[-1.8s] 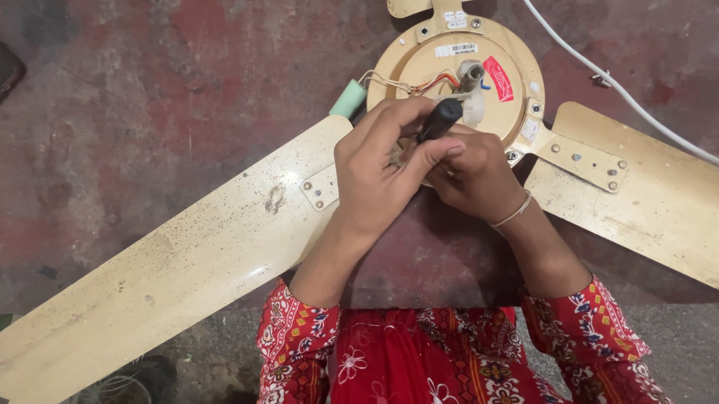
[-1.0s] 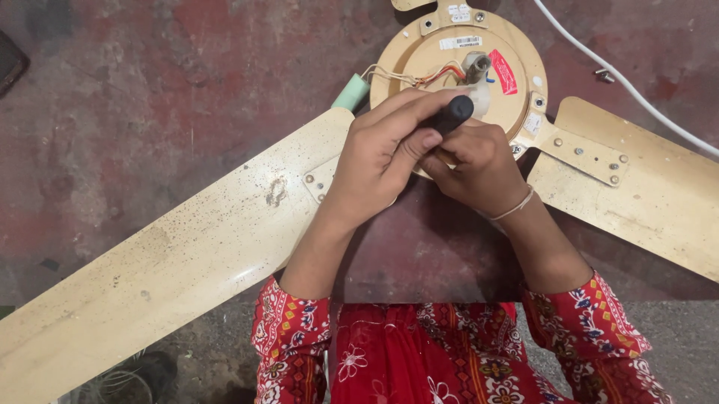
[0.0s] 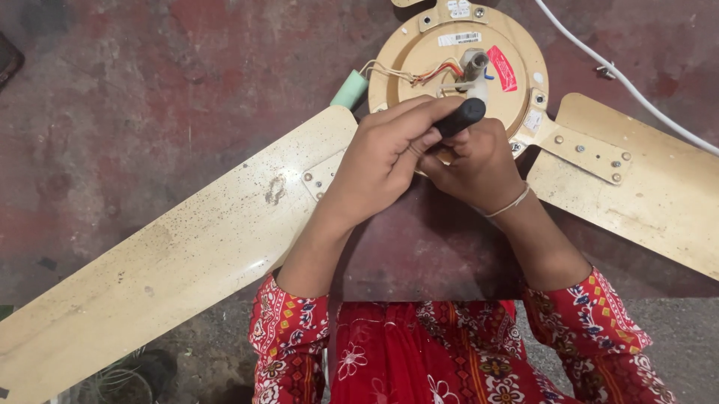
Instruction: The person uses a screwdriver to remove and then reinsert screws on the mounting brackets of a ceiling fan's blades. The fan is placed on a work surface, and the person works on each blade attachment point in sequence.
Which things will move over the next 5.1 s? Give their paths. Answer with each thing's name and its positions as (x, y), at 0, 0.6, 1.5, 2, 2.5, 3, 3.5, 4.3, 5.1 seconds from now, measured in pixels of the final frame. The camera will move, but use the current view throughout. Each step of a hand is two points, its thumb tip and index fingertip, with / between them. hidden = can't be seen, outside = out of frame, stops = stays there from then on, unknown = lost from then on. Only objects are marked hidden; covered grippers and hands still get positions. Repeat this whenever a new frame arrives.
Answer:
black-handled screwdriver: (452, 125) (443, 120) (444, 120) (426, 132) (333, 110) (321, 111) stops
left hand: (437, 133)/(462, 101) (441, 130)/(432, 108) (430, 130)/(442, 97) (435, 138)/(415, 123) (352, 111)/(320, 100) (338, 110)/(310, 102) stops
right hand: (420, 152)/(430, 141) (422, 149)/(425, 143) (424, 153)/(434, 149) (424, 157)/(419, 147) (407, 164)/(419, 149) (417, 158)/(408, 154) (401, 171)/(421, 153) (404, 158)/(412, 154) (409, 157)/(409, 151)

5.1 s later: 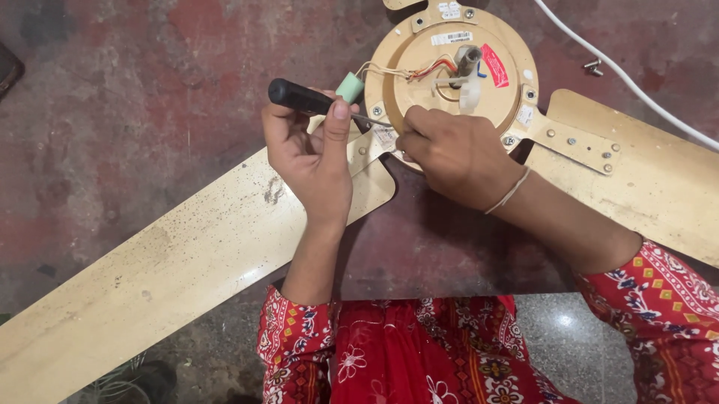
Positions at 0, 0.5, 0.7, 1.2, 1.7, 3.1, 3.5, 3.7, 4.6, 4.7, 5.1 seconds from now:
black-handled screwdriver: (322, 104) (323, 107) (325, 107) (326, 109) (329, 106) (330, 110) (329, 112) (329, 115) (350, 115) (348, 115) (357, 115)
left hand: (339, 106)/(314, 100) (340, 107)/(314, 99) (341, 107)/(317, 98) (342, 108)/(318, 100) (343, 110)/(320, 101) (345, 110)/(322, 102) (345, 112)/(322, 104) (345, 115)/(321, 107) (362, 119)/(344, 97) (359, 118)/(341, 89) (364, 122)/(338, 79)
right hand: (407, 154)/(407, 148) (408, 154)/(417, 145) (403, 157)/(411, 148) (413, 166)/(410, 158) (405, 172)/(415, 145) (409, 160)/(402, 155) (409, 157)/(410, 151) (471, 154)/(479, 144) (602, 82)/(613, 74) (605, 82)/(618, 76) (487, 128)/(502, 108)

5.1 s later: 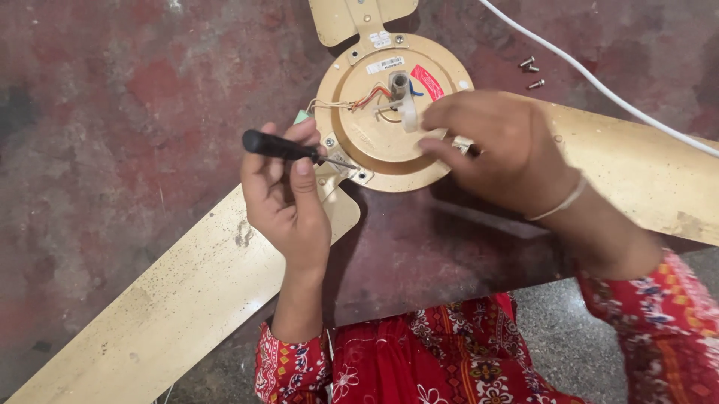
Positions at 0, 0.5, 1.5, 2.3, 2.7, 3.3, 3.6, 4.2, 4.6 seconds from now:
black-handled screwdriver: (295, 151) (296, 115) (312, 111) (307, 127) (323, 132) (318, 130) (341, 134) (334, 140) (333, 136)
left hand: (302, 158)/(271, 123) (308, 127)/(283, 104) (312, 127)/(299, 112) (313, 142)/(315, 114) (325, 154)/(314, 115) (334, 146)/(322, 117) (351, 152)/(328, 131) stops
right hand: (417, 144)/(426, 123) (308, 131)/(301, 104) (322, 130)/(310, 113) (326, 151)/(329, 144) (338, 148)/(341, 141) (338, 145)/(351, 143) (338, 159)/(330, 148) (343, 151)/(335, 140) (341, 153)/(340, 146)

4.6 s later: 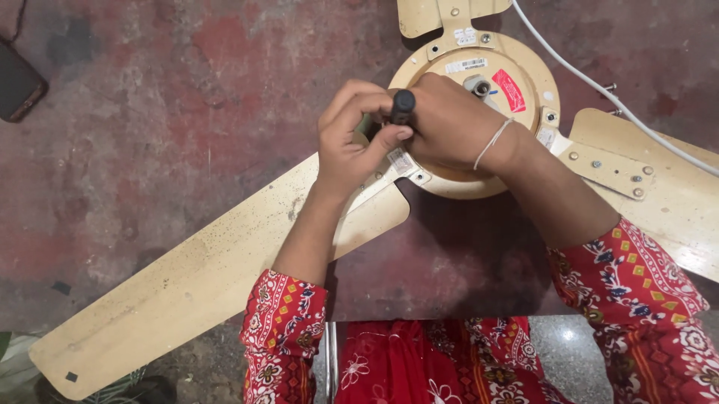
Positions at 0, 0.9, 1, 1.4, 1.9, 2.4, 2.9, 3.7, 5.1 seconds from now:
black-handled screwdriver: (401, 114) (389, 117) (394, 118) (416, 67) outside outside outside outside outside
left hand: (414, 129)/(398, 107) (401, 127)/(396, 111) (407, 132)/(396, 110) (431, 86)/(414, 66) outside outside outside outside (520, 1)/outside
right hand: (403, 133)/(403, 127) (395, 135)/(409, 128) (397, 133)/(405, 126) (429, 96)/(421, 78) (502, 5)/outside (506, 9)/outside (503, 11)/outside (500, 23)/outside (497, 27)/(503, 9)

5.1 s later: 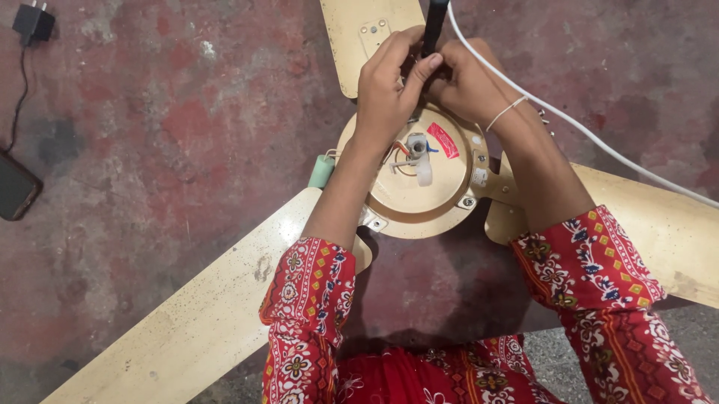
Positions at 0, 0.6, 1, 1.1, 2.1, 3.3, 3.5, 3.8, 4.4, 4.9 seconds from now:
black-handled screwdriver: (430, 38) (432, 39) (429, 36) (427, 36) (442, 37) (437, 39) (436, 40) (436, 39) (448, 38) (451, 38)
left hand: (439, 59)/(426, 34) (437, 54)/(435, 36) (430, 47)/(440, 39) (430, 49)/(437, 34) (451, 60)/(439, 37) (444, 55)/(428, 33) (444, 55)/(429, 31) (440, 54)/(434, 29) (446, 58)/(443, 38) (441, 63)/(451, 43)
right hand: (430, 79)/(432, 65) (428, 75)/(426, 53) (425, 75)/(425, 56) (423, 75)/(427, 59) (433, 74)/(430, 60) (432, 66)/(429, 46) (430, 67)/(429, 49) (432, 68)/(430, 49) (432, 71)/(438, 66) (423, 77)/(430, 60)

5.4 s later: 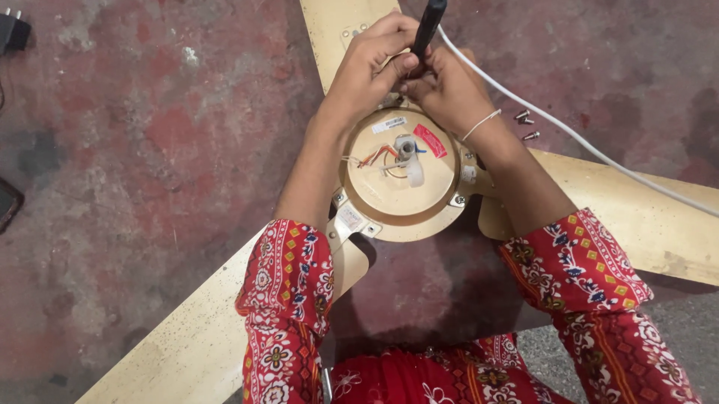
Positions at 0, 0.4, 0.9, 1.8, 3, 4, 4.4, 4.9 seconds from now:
left hand: (418, 61)/(426, 51) (419, 59)/(432, 45) (434, 36)/outside (444, 37)/(429, 3) (441, 47)/(438, 13) (454, 48)/(431, 9) (444, 37)/(424, 10) (437, 38)/(433, 16)
right hand: (405, 86)/(405, 69) (411, 82)/(410, 66) (403, 79)/(409, 74) (421, 80)/(418, 77) (411, 83)/(419, 67) (405, 82)/(414, 65) (429, 77)/(430, 79) (424, 77)/(413, 68)

